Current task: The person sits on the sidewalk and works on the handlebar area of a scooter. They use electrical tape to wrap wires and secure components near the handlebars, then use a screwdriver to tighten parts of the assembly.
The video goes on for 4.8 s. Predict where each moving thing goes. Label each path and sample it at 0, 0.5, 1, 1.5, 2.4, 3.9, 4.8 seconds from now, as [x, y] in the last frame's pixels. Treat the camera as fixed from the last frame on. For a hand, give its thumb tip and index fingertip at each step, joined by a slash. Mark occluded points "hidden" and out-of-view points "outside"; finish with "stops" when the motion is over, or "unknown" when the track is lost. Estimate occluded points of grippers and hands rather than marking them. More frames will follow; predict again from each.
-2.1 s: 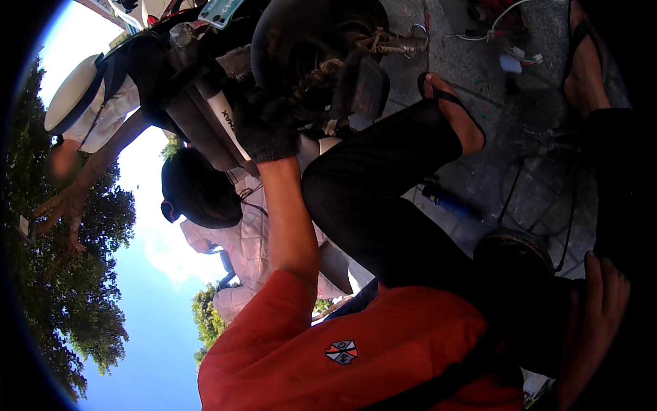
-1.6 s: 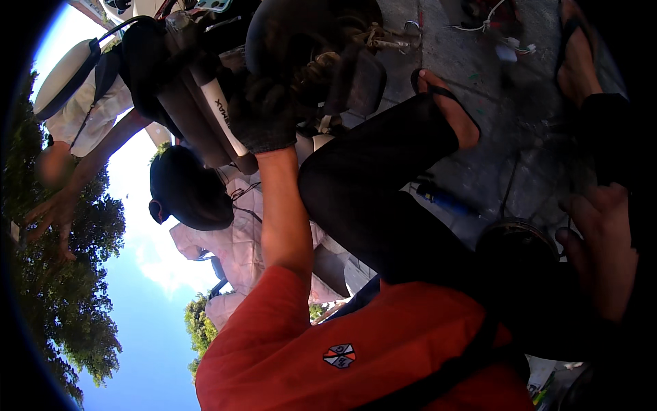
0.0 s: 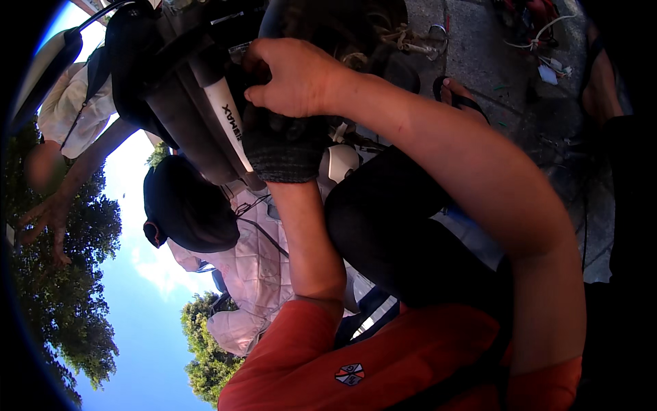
left hand: [306, 99]/[294, 76] [238, 95]/[250, 71] [246, 86]/[263, 71] [246, 95]/[257, 80] [243, 113]/[241, 105] [235, 120]/[233, 119] [241, 130]/[234, 130]
right hand: [254, 93]/[254, 69] [262, 86]/[239, 77] [257, 76]/[257, 73] [249, 73]/[251, 71] [243, 74]/[253, 78] [251, 79]/[250, 81] [243, 90]/[255, 88]

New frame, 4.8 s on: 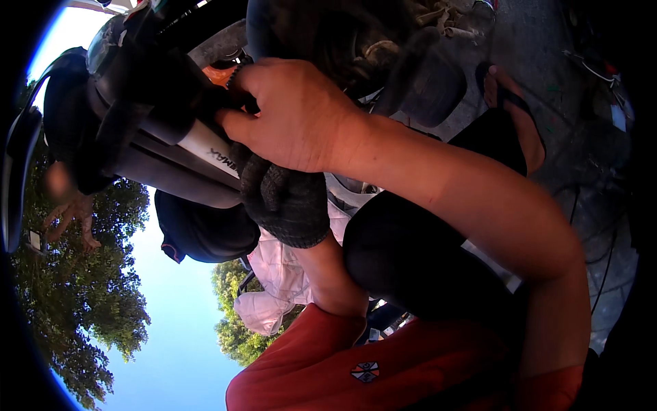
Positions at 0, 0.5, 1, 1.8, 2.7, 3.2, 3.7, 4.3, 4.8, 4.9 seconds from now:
left hand: [238, 163]/[229, 166] [244, 165]/[243, 161] [252, 167]/[253, 161] [253, 170]/[257, 162] [277, 157]/[291, 125] [283, 154]/[301, 131] [334, 161]/[323, 122] [317, 152]/[301, 120] [287, 107]/[287, 90] [269, 102]/[280, 84]
right hand: [231, 115]/[249, 103] [231, 115]/[256, 106] [234, 122]/[261, 110] [237, 124]/[261, 113] [228, 109]/[251, 109] [245, 104]/[263, 89] [231, 115]/[250, 93] [216, 101]/[240, 93] [237, 92]/[246, 83] [240, 85]/[244, 79]

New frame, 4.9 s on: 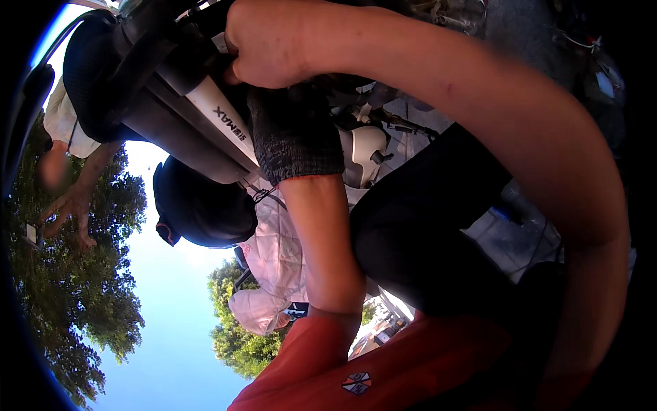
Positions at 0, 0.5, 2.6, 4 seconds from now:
left hand: [272, 81]/[283, 67] [276, 75]/[281, 61] [259, 81]/[266, 58] [264, 90]/[279, 88]
right hand: [247, 60]/[250, 58] [240, 71]/[243, 67] [236, 76]/[253, 64] [240, 65]/[262, 78]

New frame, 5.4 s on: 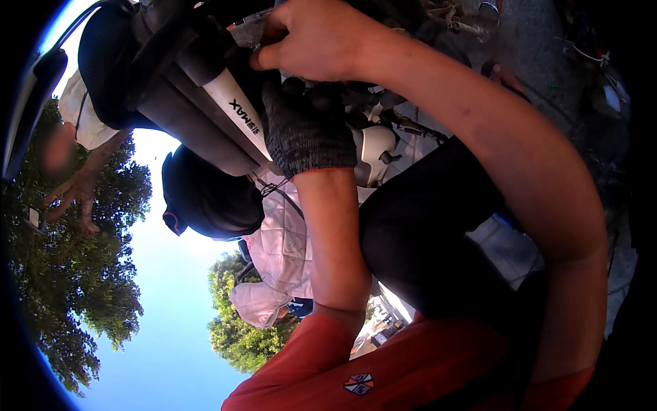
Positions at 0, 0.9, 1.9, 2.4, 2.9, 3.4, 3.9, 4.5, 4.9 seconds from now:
left hand: [272, 74]/[287, 76] [309, 66]/[295, 65] [347, 93]/[341, 74] [381, 102]/[380, 82] [397, 96]/[405, 83] [389, 145]/[394, 120] [387, 148]/[390, 123] [390, 145]/[394, 117] [394, 139]/[396, 109]
right hand: [270, 52]/[277, 68] [254, 64]/[264, 59] [261, 67]/[275, 63] [254, 70]/[276, 87] [262, 64]/[275, 77] [294, 95]/[262, 85] [263, 89]/[275, 92] [257, 80]/[273, 81] [251, 91]/[273, 79]

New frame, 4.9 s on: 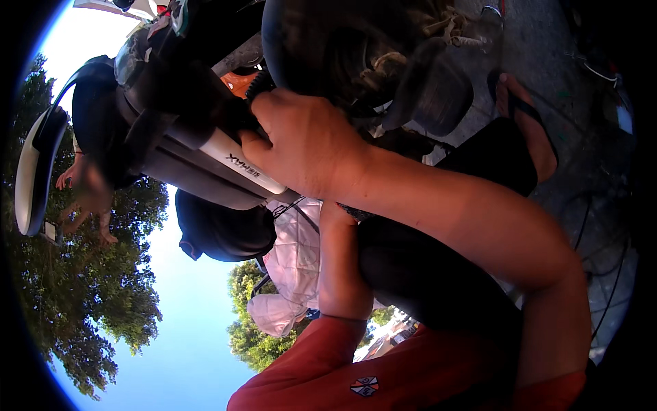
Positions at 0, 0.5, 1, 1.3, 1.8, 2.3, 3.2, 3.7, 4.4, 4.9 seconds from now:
black charging socket with flap cover: hidden hidden hidden hidden hidden [558, 189] [576, 133] [583, 148] [541, 166] [457, 311]
black cable connector plug: [236, 115] [267, 116] [262, 117] stops
left hand: [393, 169]/[395, 139] [408, 160]/[408, 126] [445, 150]/[449, 102] [483, 156]/[486, 124] [548, 188]/[548, 128] [521, 241]/[530, 212] [476, 202]/[475, 170] [441, 207]/[444, 167] [441, 194]/[435, 147] [475, 277]/[484, 224]
right hand: [249, 138]/[269, 122] [277, 133]/[298, 126] [425, 178]/[436, 166] [533, 310]/[538, 285] [544, 305]/[560, 289] [567, 286]/[569, 278] [591, 120]/[599, 117] [595, 134]/[599, 115] [568, 128]/[566, 115] [536, 257]/[536, 214]

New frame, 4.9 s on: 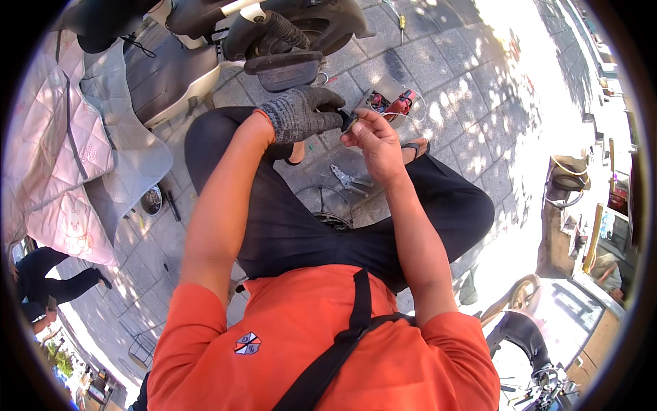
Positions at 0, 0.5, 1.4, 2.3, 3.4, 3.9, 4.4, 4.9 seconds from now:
black charging socket with flap cover: [347, 120] [359, 118] [363, 116] [360, 123] [366, 113] [360, 112] [354, 121] [364, 152]
left hand: [335, 122]/[340, 104] [346, 115]/[348, 99] [340, 112]/[347, 98] [316, 150]/[346, 114] [337, 130]/[352, 114] [331, 132]/[348, 115] [348, 116]/[346, 113] [343, 153]/[341, 144]
right hand: [357, 126]/[354, 114] [365, 128]/[362, 110] [360, 122]/[361, 110] [372, 126]/[360, 131] [376, 118]/[361, 119] [370, 120]/[358, 120] [346, 125]/[346, 122] [364, 155]/[376, 146]

